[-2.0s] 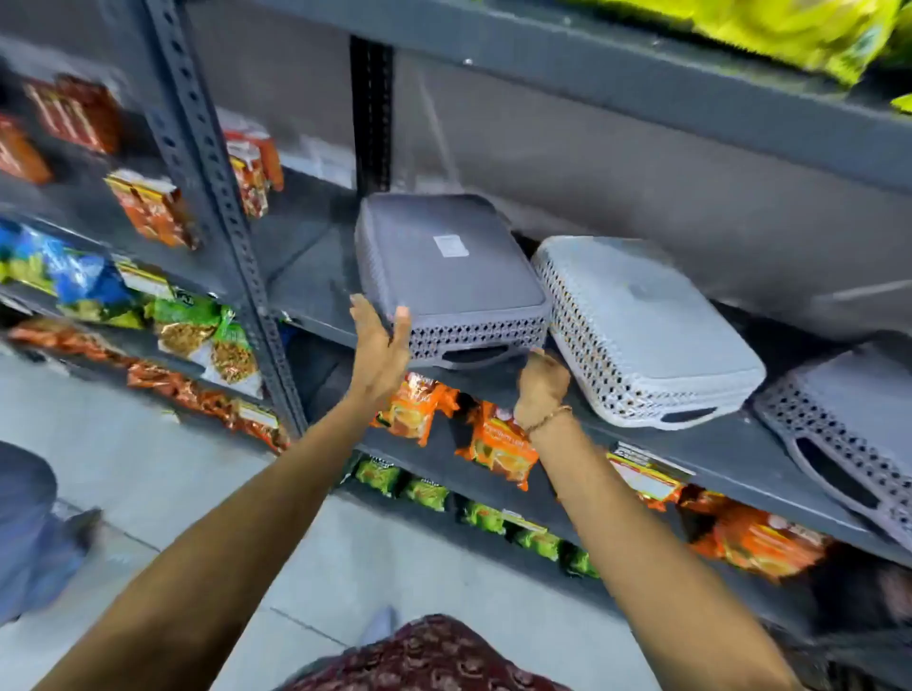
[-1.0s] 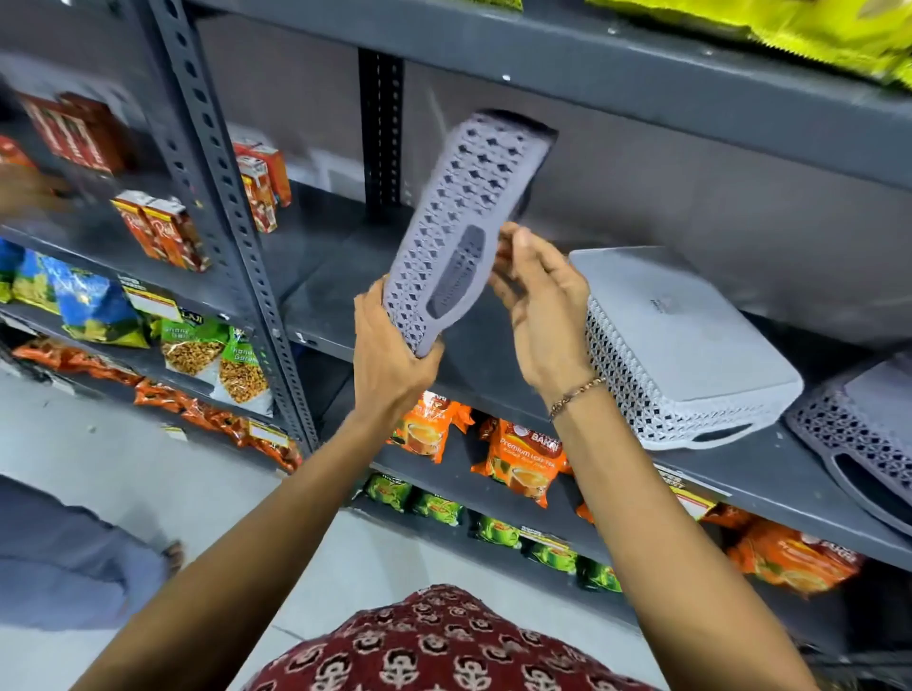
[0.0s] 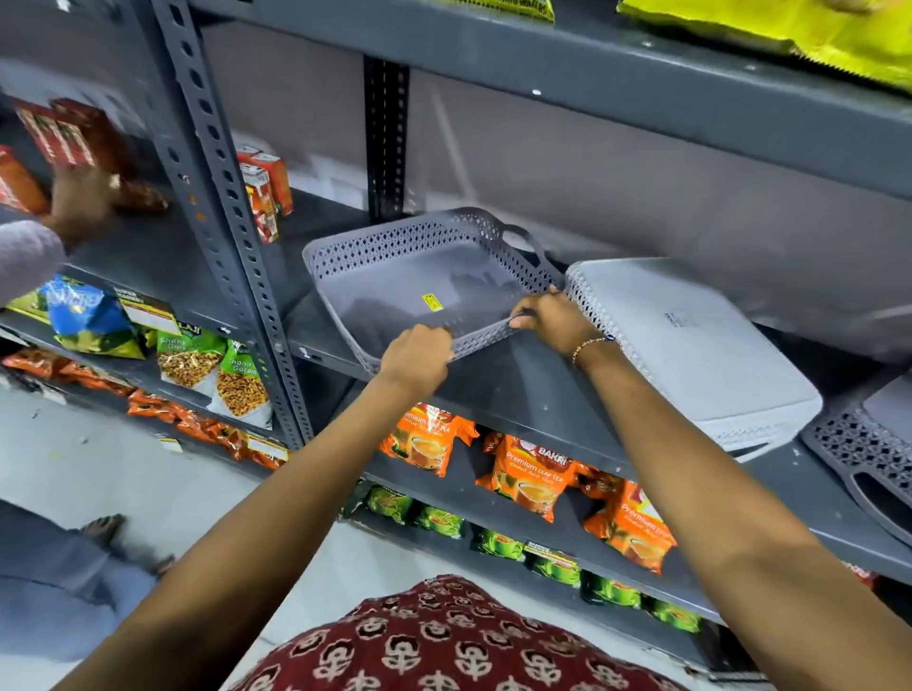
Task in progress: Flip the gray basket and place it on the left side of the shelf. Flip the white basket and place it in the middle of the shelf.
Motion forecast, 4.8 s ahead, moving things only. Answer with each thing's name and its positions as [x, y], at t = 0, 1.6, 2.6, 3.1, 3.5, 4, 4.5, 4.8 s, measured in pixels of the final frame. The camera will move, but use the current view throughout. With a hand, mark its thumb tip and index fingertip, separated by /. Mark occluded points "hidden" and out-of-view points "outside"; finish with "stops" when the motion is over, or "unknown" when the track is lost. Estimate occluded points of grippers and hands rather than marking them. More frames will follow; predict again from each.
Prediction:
gray plastic basket: [430, 289] [383, 269] stops
white plastic basket: [691, 353] [699, 358] [777, 358] [699, 353] [691, 369] [697, 361] [685, 361] [689, 360]
left hand: [445, 358]/[436, 346] [709, 440]/[724, 391] [769, 495]/[724, 403] [656, 425]/[618, 386] [705, 403]/[653, 356] [673, 433]/[669, 419] [605, 401]/[612, 399] [681, 431]/[668, 397]
right hand: [514, 327]/[516, 324] [824, 463]/[825, 461] [834, 428]/[828, 400] [784, 446]/[755, 435] [800, 433]/[790, 418] [783, 426]/[778, 426] [724, 433]/[725, 437] [737, 430]/[731, 431]

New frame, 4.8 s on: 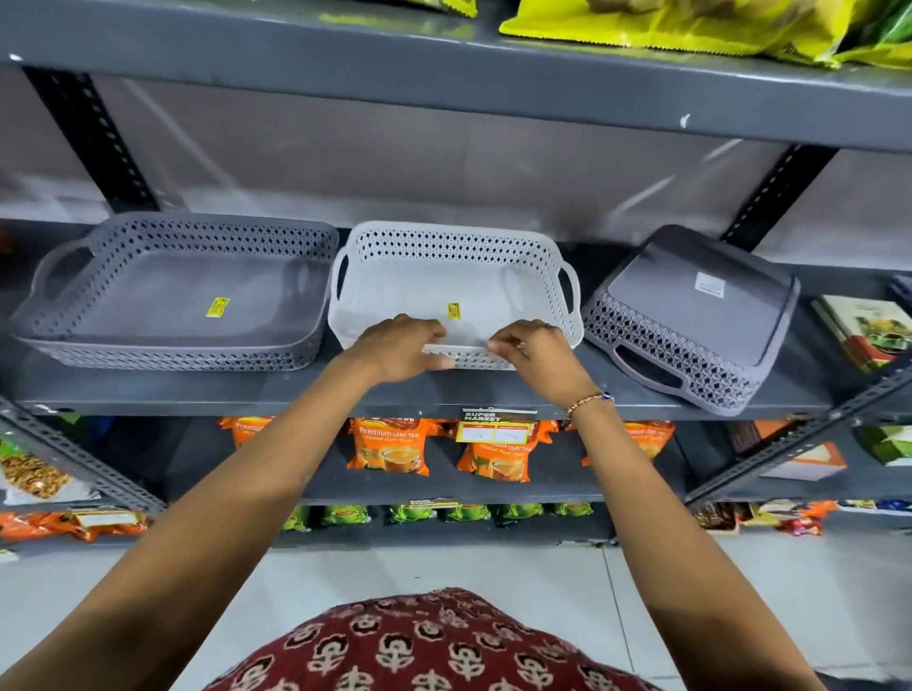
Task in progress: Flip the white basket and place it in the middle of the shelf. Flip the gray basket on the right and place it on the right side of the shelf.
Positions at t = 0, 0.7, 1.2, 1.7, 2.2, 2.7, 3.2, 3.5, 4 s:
gray plastic basket: [693, 318] [696, 316] [722, 286] [683, 282] [670, 295] [706, 298] [712, 306] [717, 307] [708, 307]
left hand: [449, 361]/[442, 333] [698, 365]/[694, 302] [712, 367]/[702, 281] [702, 300]/[681, 305] [755, 323]/[708, 306] [684, 356]/[672, 363] [662, 361]/[667, 374] [643, 339]/[604, 285] [539, 367]/[544, 348]
right hand: [493, 344]/[495, 347] [771, 388]/[756, 379] [833, 337]/[803, 331] [801, 359]/[764, 329] [778, 336]/[763, 321] [743, 343]/[742, 342] [727, 356]/[730, 356] [695, 365]/[687, 347] [670, 364]/[655, 350]

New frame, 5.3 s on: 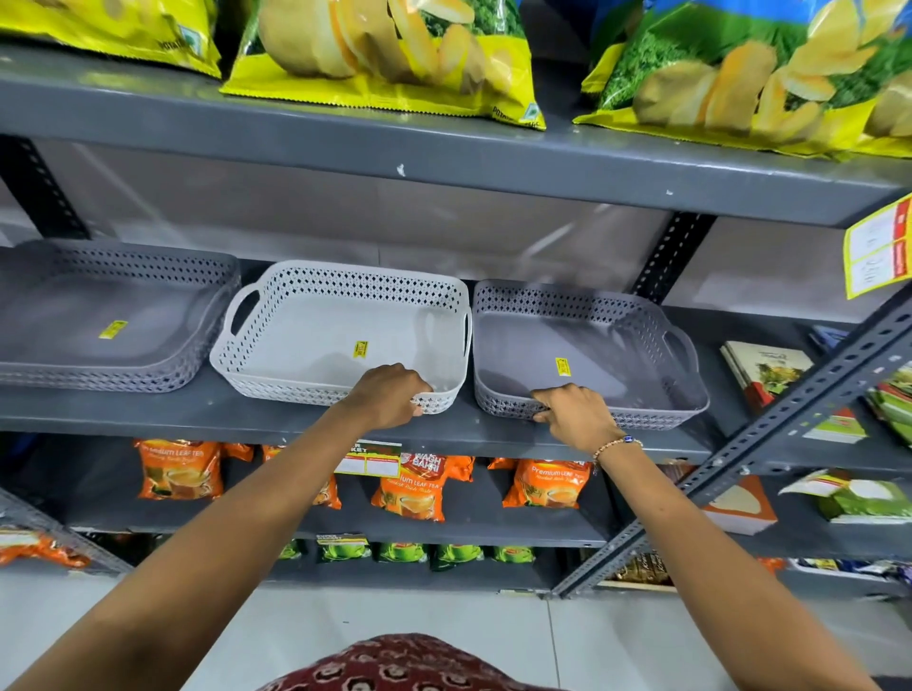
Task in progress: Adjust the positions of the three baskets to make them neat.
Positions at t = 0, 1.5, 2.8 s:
gray plastic basket: [107, 313] [6, 313] [4, 315]
white plastic basket: [346, 336] [316, 336] [309, 335]
gray plastic basket: [584, 353] [484, 355] [484, 355]
left hand: [417, 406]/[429, 386] [151, 389]/[149, 382] [163, 389]/[151, 387]
right hand: [541, 412]/[540, 408] [263, 389]/[262, 375] [258, 389]/[265, 383]

